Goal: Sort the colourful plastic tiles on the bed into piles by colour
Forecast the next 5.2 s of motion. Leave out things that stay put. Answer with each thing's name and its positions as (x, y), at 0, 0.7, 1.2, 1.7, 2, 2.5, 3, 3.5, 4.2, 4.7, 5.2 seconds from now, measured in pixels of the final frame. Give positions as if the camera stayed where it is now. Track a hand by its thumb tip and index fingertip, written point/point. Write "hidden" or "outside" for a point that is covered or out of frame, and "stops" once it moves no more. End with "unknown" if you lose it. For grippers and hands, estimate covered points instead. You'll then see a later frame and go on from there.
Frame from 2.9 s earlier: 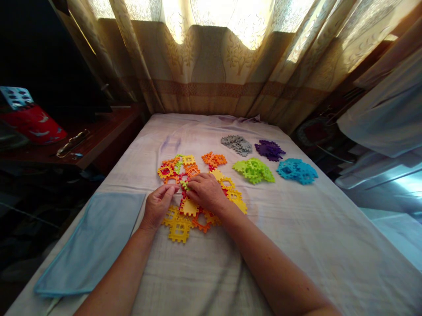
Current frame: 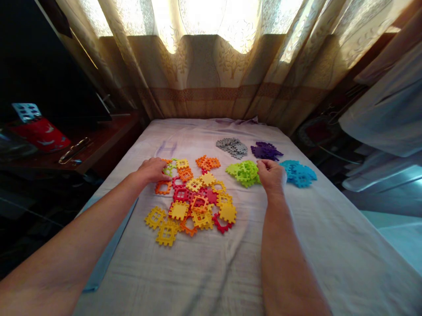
lime green plastic tile: (168, 170) (205, 170) (237, 159) (249, 166) hidden hidden hidden hidden hidden hidden hidden
lime green plastic tile: (173, 163) (173, 163) (173, 163) (173, 163) (174, 163) (173, 155) (216, 167) (251, 164) hidden hidden hidden
solid yellow square tile: (228, 212) (228, 212) (228, 212) (228, 212) (228, 212) (228, 212) (228, 212) (228, 212) (228, 212) (223, 211) (211, 201)
heap of red, orange and yellow tiles: (191, 200) (191, 200) (191, 200) (191, 200) (191, 200) (191, 200) (191, 200) (191, 200) (193, 190) (187, 180) (179, 170)
left hand: (171, 179)/(166, 170) (202, 173)/(199, 173) (198, 170)/(197, 166) (166, 169)/(168, 167) (170, 167)/(172, 166) (172, 159)/(172, 159) (213, 177)/(215, 175) (211, 193)/(213, 186) (201, 214)/(206, 194) (184, 222)/(183, 190) (180, 191)/(171, 174)
right hand: (259, 162)/(257, 163) (209, 172)/(208, 174) (240, 164)/(239, 164) (256, 165)/(255, 165) (260, 163)/(257, 164) (262, 160)/(258, 160) (221, 165)/(221, 163) (255, 162)/(255, 160) (257, 155)/(251, 154) (211, 225)/(213, 191) (191, 181)/(194, 169)

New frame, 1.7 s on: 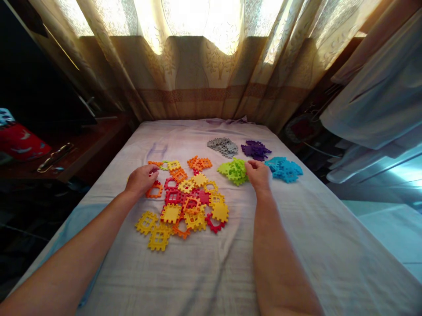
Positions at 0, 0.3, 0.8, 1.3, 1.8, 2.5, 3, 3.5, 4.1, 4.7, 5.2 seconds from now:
lime green plastic tile: (166, 166) (165, 165) (164, 157) (207, 167) (242, 163) hidden hidden hidden hidden hidden hidden
solid yellow square tile: (220, 212) (220, 212) (220, 212) (220, 212) (220, 212) (220, 212) (216, 211) (204, 202) (192, 193) (194, 184) (192, 187)
red square frame tile: (216, 223) (216, 223) (216, 223) (216, 223) (216, 223) (216, 223) (210, 217) (213, 221) (213, 221) (206, 206) (200, 195)
heap of red, orange and yellow tiles: (185, 202) (185, 202) (185, 202) (185, 202) (185, 202) (185, 192) (178, 182) (170, 172) (168, 172) (164, 173) (163, 174)
left hand: (157, 172)/(159, 170) (161, 170)/(164, 168) (163, 162)/(163, 162) (205, 177)/(206, 175) (203, 194)/(204, 187) (194, 215)/(198, 195) (177, 225)/(175, 192) (172, 193)/(163, 177) (172, 193)/(165, 177) (170, 196)/(170, 183) (178, 213)/(183, 208)
right hand: (246, 163)/(246, 163) (250, 161)/(248, 162) (251, 158)/(248, 159) (212, 165)/(212, 163) (245, 161)/(245, 158) (246, 154)/(241, 153) (205, 226)/(206, 191) (183, 182)/(185, 170) (184, 171)/(187, 162) (192, 188)/(198, 175) (192, 196)/(196, 182)

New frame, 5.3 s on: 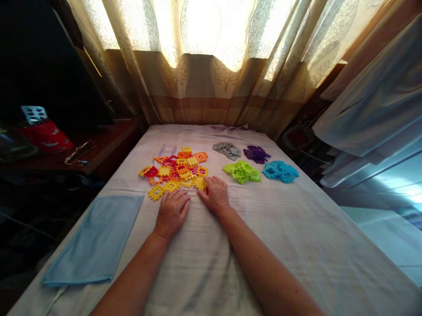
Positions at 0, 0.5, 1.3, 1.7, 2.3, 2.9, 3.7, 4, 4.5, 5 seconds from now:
solid yellow square tile: (200, 183) (208, 177) (235, 194) (236, 195) (236, 195) hidden hidden hidden hidden hidden
yellow open-frame tile: hidden (199, 181) (199, 181) (199, 181) (198, 183) (220, 183) (234, 191) stops
yellow open-frame tile: (202, 171) (202, 171) (202, 171) (202, 171) (202, 171) (202, 171) (202, 171) (202, 171) (202, 173) (240, 178)
red square frame tile: (206, 190) (211, 192) (211, 192) (208, 193) (186, 194) stops
left hand: (188, 203)/(191, 200) (188, 202)/(191, 200) (215, 208)/(217, 195) (206, 202)/(208, 199) (183, 198)/(181, 199) stops
right hand: (199, 191)/(202, 179) (209, 183)/(210, 174) (235, 197)/(233, 189) (248, 184)/(248, 184) (200, 190)/(201, 181) (221, 189)/(221, 182) (233, 195)/(235, 187) (218, 182)/(216, 178) (201, 178)/(201, 170) (236, 185)/(240, 176)

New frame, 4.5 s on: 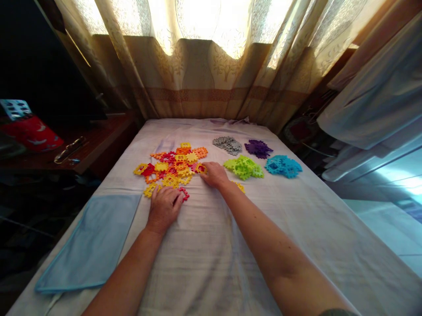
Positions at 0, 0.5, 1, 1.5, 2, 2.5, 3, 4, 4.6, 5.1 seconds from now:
yellow open-frame tile: (202, 169) (242, 174) (235, 185) (233, 187) (235, 188) (235, 188) hidden hidden hidden hidden
yellow lattice tile: hidden (173, 181) (173, 181) (173, 181) (183, 183) (186, 183) (231, 177) (235, 187) (235, 187) hidden
yellow four-pane square tile: hidden hidden hidden hidden (180, 193) (190, 193) (190, 193) (190, 193) (192, 197) (223, 180)
yellow four-pane square tile: (150, 190) (150, 190) (150, 190) (152, 190) (155, 189) stops
left hand: (182, 195)/(183, 197) (182, 195)/(182, 196) (182, 195)/(182, 196) (172, 191)/(168, 180) (180, 196)/(178, 186) (183, 198)/(182, 186) (181, 198)/(181, 188) (183, 203)/(189, 189) (184, 202)/(186, 185) (181, 201)/(185, 186)
right hand: (202, 174)/(201, 166) (238, 181)/(243, 172) (232, 191)/(234, 180) (230, 185)/(227, 181) (202, 197)/(199, 192) (192, 187)/(192, 185) (238, 176)/(235, 176) (202, 191)/(201, 189) (199, 194)/(198, 193) (229, 180)/(227, 181)

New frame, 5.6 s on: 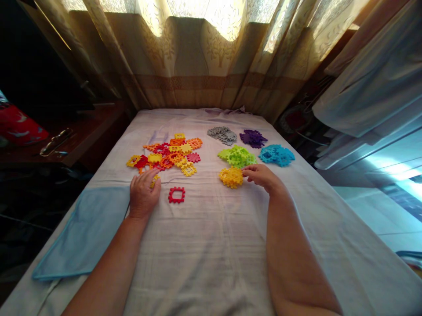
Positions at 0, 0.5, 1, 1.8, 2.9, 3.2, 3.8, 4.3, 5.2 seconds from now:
yellow four-pane square tile: (154, 180) (153, 180) (180, 185) (242, 182) (235, 190) stops
yellow lattice tile: (189, 169) (189, 169) (189, 169) (189, 169) (187, 170) (190, 178) (220, 170) (234, 175) hidden
left hand: (158, 180)/(160, 170) (154, 181)/(148, 173) (175, 184)/(174, 173) (186, 194)/(185, 179) (177, 190)/(181, 185) stops
right hand: (242, 173)/(240, 175) (240, 168)/(238, 172) (201, 179)/(198, 179) (239, 176)/(240, 180) (189, 183)/(189, 170) (189, 184)/(192, 181) (219, 176)/(217, 166) (235, 180)/(233, 169) (178, 167)/(184, 151)

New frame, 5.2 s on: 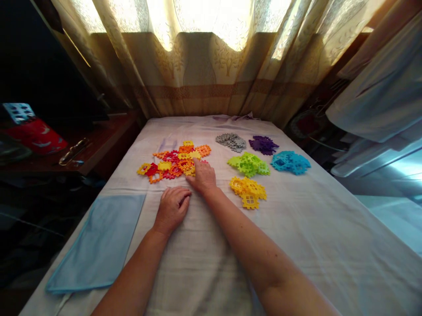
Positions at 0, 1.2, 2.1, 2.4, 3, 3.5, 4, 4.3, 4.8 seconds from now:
yellow cut-out tile: (189, 169) (243, 178) hidden hidden hidden hidden hidden hidden hidden
yellow triangular tile: hidden (193, 171) (193, 171) (193, 171) (188, 176) (192, 180) (223, 170) (246, 178) (246, 179)
right hand: (187, 176)/(194, 159) (241, 179)/(243, 160) (226, 179)/(221, 175) (201, 183)/(199, 182) (191, 179)/(194, 175) (199, 182)/(198, 182) (233, 175)/(229, 174) (256, 180)/(251, 182) (254, 178)/(250, 179)

